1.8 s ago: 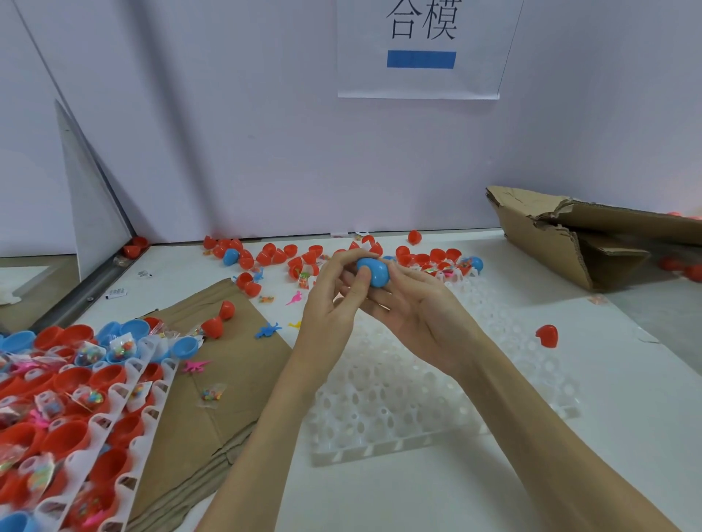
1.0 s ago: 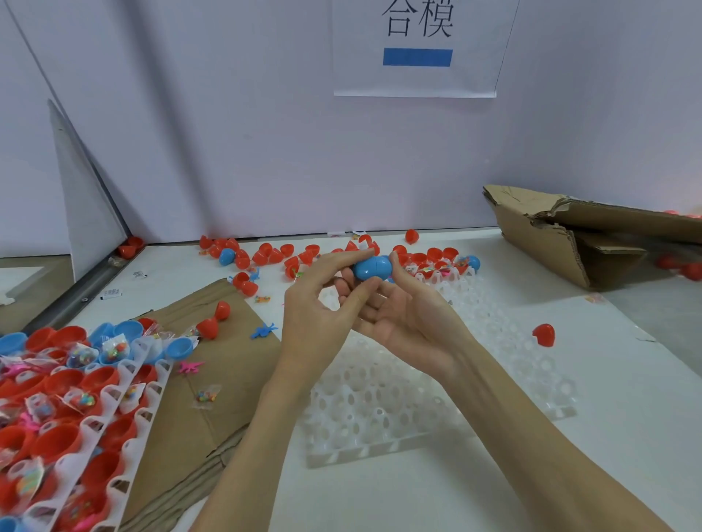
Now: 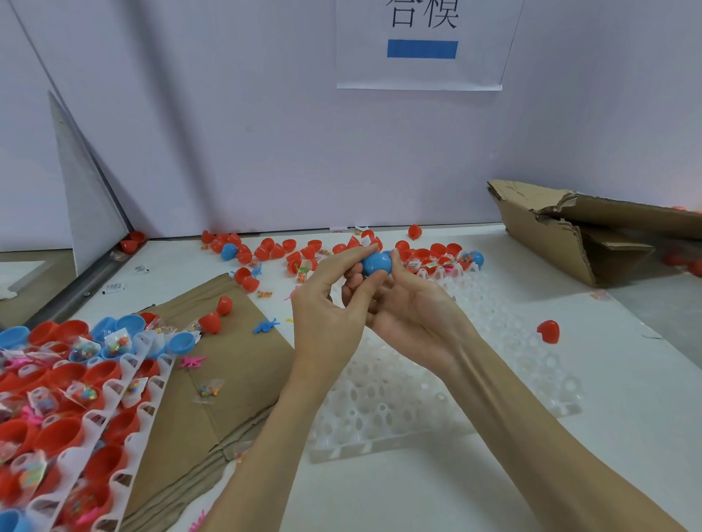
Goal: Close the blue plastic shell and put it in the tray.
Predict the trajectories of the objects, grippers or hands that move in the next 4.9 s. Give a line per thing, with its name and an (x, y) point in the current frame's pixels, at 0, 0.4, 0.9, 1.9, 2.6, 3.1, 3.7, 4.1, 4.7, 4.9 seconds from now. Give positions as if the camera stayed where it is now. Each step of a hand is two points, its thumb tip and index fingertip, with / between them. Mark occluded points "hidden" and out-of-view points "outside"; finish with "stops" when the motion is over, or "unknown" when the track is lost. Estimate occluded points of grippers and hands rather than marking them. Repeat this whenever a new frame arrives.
blue plastic egg shell: (377, 264) (379, 265) (366, 264) (426, 223) (393, 277) (378, 280) (382, 284) (376, 286) (380, 289) (384, 291)
left hand: (378, 275)/(373, 245) (376, 278)/(374, 250) (377, 264)/(363, 231) (312, 253)/(341, 260) (374, 278)/(376, 269) (363, 269)/(375, 261) (368, 265)/(375, 261) (376, 272)/(370, 261) (378, 280)/(371, 282) (381, 281)/(373, 290)
right hand: (386, 249)/(349, 264) (387, 250)/(352, 262) (372, 264)/(347, 251) (438, 214)/(417, 219) (387, 291)/(391, 259) (379, 292)/(383, 257) (376, 299)/(379, 261) (365, 306)/(374, 256) (373, 307)/(376, 267) (378, 309)/(380, 270)

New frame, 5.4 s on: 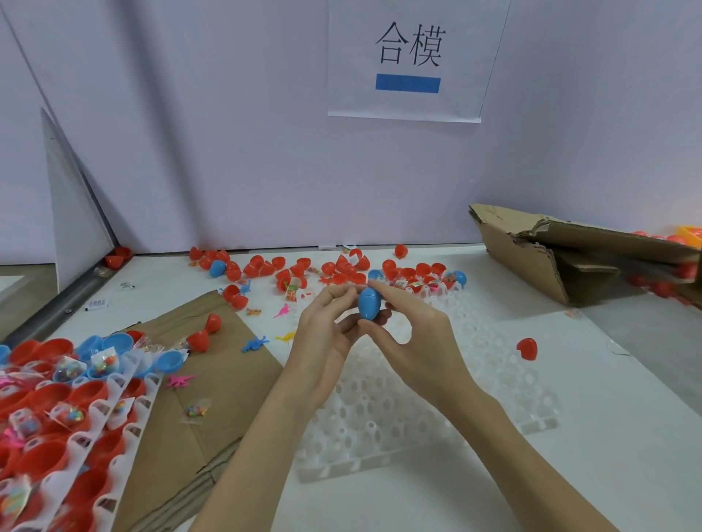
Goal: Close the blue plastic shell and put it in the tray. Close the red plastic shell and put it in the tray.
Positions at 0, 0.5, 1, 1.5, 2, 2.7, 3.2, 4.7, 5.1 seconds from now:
blue plastic egg shell: (369, 304) (369, 299) (376, 300) (376, 295) (350, 285) (213, 303) stops
red plastic egg shell: (290, 282) (290, 282) (290, 282) (290, 282) (290, 282) (290, 282) (283, 279) (241, 313) (229, 317)
left hand: (354, 290)/(366, 288) (358, 293)/(367, 279) (365, 290)/(375, 289) (365, 289)/(372, 283) (288, 297)/(293, 288) (285, 319)/(290, 312) (287, 316)/(298, 313) (227, 301)/(234, 292) (219, 305)/(224, 289)
right hand: (362, 325)/(369, 283) (361, 321)/(370, 275) (373, 318)/(379, 286) (377, 312)/(382, 276) (347, 300)/(345, 267) (332, 281)/(323, 269) (289, 287)/(286, 272) (308, 283)/(299, 278) (294, 305)/(278, 281)

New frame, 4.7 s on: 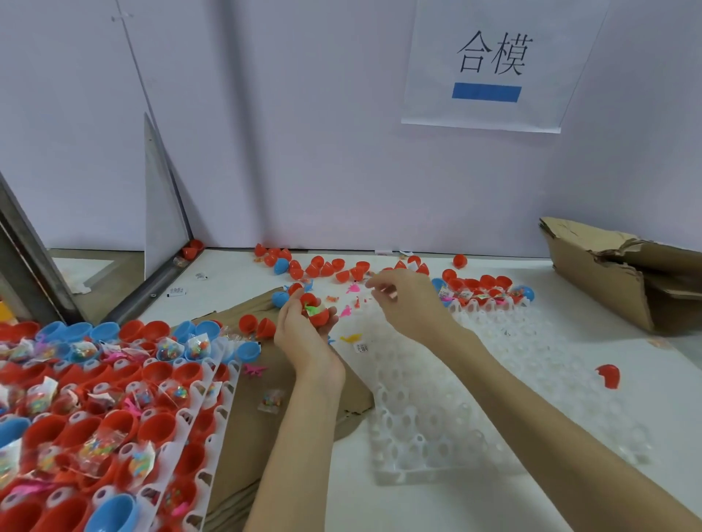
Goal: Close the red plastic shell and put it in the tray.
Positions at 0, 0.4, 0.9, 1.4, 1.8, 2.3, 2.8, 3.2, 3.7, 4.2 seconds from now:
red plastic egg shell: (315, 312) (305, 314) (326, 306) (397, 310) (407, 315) (410, 317) (411, 303) (416, 302) (419, 293) (421, 294)
left hand: (301, 299)/(305, 290) (293, 302)/(297, 287) (314, 290)/(324, 273) (384, 297)/(402, 279) (393, 297)/(410, 287) (400, 298)/(414, 289) (399, 289)/(409, 278) (405, 285)/(410, 277) (409, 286)/(410, 279) (410, 285)/(414, 276)
right hand: (377, 288)/(367, 282) (357, 307)/(341, 283) (351, 271)/(346, 267) (412, 303)/(407, 288) (427, 308)/(410, 302) (422, 312)/(417, 300) (418, 309)/(417, 291) (422, 309)/(415, 290) (434, 294)/(429, 277) (426, 299)/(423, 270)

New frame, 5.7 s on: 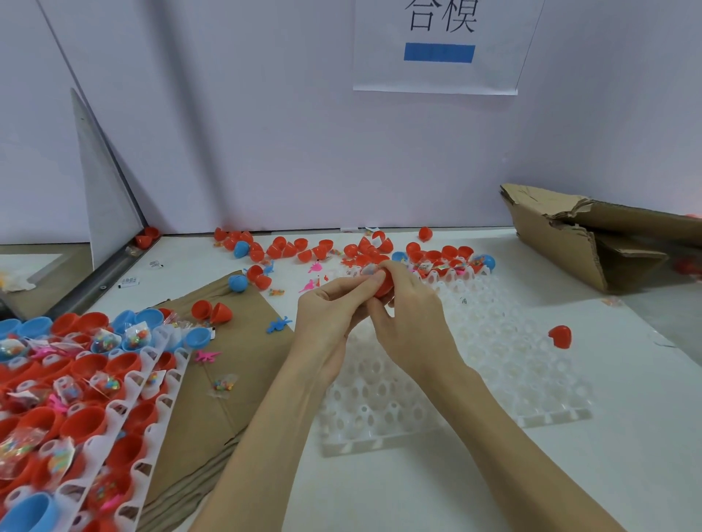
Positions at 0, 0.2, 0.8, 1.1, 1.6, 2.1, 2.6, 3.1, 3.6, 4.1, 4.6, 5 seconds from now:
red plastic egg shell: (382, 283) (380, 277) (381, 272) (384, 272) (387, 268) (370, 262) (374, 265) (375, 261) (379, 269) (373, 268) (384, 275) (387, 277)
left hand: (379, 276)/(381, 279) (379, 274)/(375, 271) (391, 277)/(381, 260) (395, 280)/(383, 265) (400, 277)/(388, 259) (376, 274)/(369, 243) (375, 272)/(368, 244) (375, 272)/(365, 245) (379, 283)/(367, 255) (372, 279)/(366, 250) (374, 289)/(372, 260) (377, 291)/(375, 264)
right hand: (367, 292)/(374, 268) (356, 293)/(367, 267) (361, 283)/(377, 256) (365, 278)/(376, 262) (370, 280)/(382, 253) (392, 259)/(377, 243) (393, 263)/(378, 252) (392, 259)/(384, 244) (395, 267)/(390, 256) (386, 273)/(382, 251) (363, 285)/(370, 274) (375, 281)/(372, 274)

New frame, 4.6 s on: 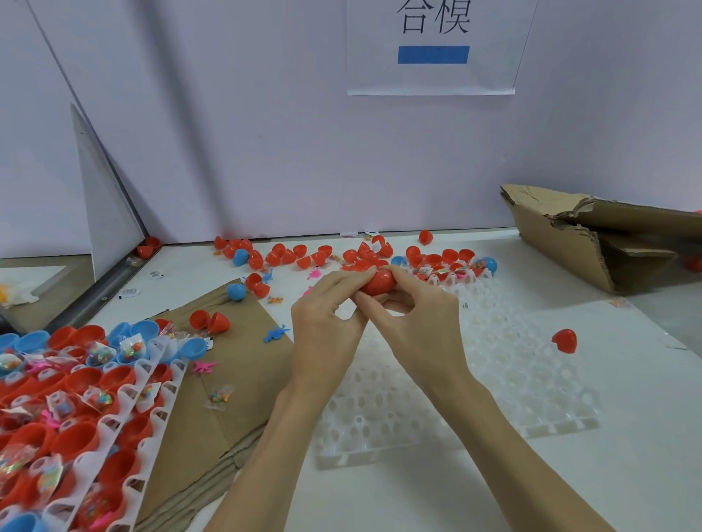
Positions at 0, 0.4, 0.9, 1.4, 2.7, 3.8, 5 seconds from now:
red plastic egg shell: (380, 282) (383, 283) (380, 277) (368, 270) (374, 290) (382, 284) (375, 275)
left hand: (370, 296)/(367, 267) (373, 298)/(369, 270) (372, 292)/(370, 266) (371, 282)/(361, 256) (373, 302)/(366, 279) (369, 305)/(369, 274) (379, 286)/(363, 249)
right hand: (357, 293)/(365, 281) (370, 288)/(367, 281) (369, 281)/(366, 267) (387, 269)/(378, 251) (356, 296)/(364, 286) (370, 287)/(372, 289) (382, 273)/(352, 267)

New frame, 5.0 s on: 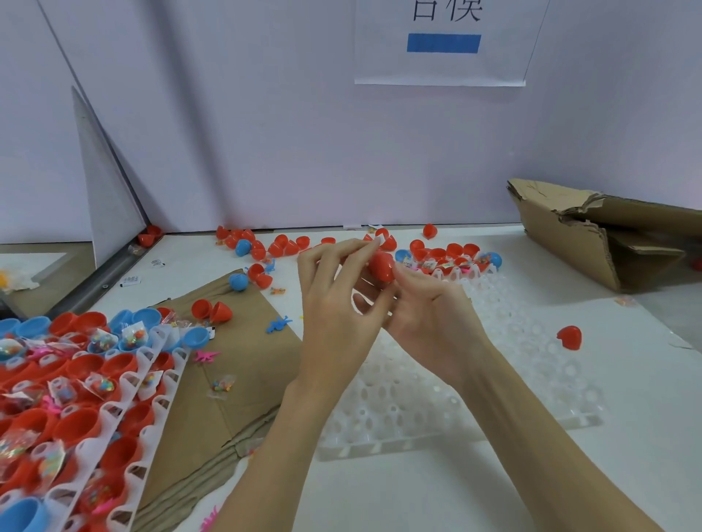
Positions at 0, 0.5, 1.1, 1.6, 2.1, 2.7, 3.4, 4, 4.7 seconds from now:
left hand: (385, 279)/(369, 240) (374, 256)/(374, 250) (360, 257)/(372, 237) (358, 251)/(371, 233) (363, 259)/(373, 241) (378, 269)/(375, 243) (392, 275)/(385, 249) (376, 261)/(382, 253) (370, 258)/(396, 280)
right hand: (388, 265)/(358, 259) (392, 257)/(356, 264) (380, 265)/(380, 251) (374, 268)/(382, 257) (375, 273)/(385, 261) (381, 276)/(387, 262) (381, 283)/(389, 265) (381, 276)/(385, 262) (375, 280)/(379, 264)

